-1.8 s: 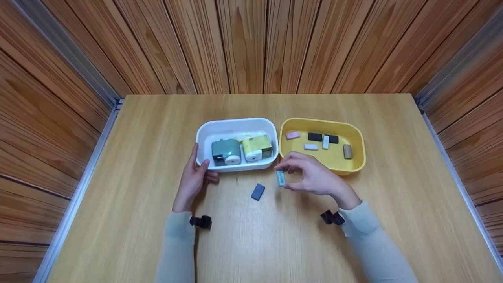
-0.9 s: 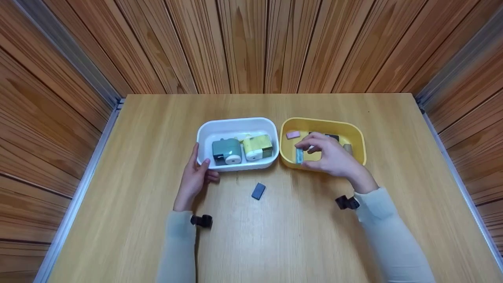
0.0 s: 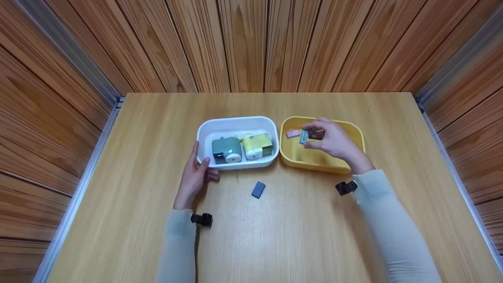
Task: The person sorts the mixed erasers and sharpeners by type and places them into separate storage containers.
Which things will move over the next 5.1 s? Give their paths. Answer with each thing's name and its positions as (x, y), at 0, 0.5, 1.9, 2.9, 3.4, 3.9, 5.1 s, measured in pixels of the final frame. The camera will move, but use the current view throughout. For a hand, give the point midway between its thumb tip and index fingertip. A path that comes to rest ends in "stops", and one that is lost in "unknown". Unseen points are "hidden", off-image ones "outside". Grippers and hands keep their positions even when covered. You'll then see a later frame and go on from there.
light teal eraser: (303, 137) (304, 133) (287, 144) stops
right hand: (307, 138) (308, 134) (308, 137) (289, 159) (280, 172) (272, 179) (262, 189)

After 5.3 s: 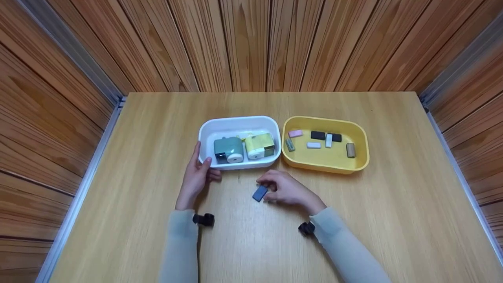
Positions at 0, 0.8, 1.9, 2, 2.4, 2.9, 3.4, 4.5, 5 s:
dark blue eraser: (260, 193) (260, 196) (262, 186) (263, 186) (263, 181) (269, 174) (281, 163) (312, 146) (329, 142)
right hand: (264, 190) (266, 194) (269, 186) (269, 185) (269, 182) (274, 173) (286, 164) (319, 148) (335, 142)

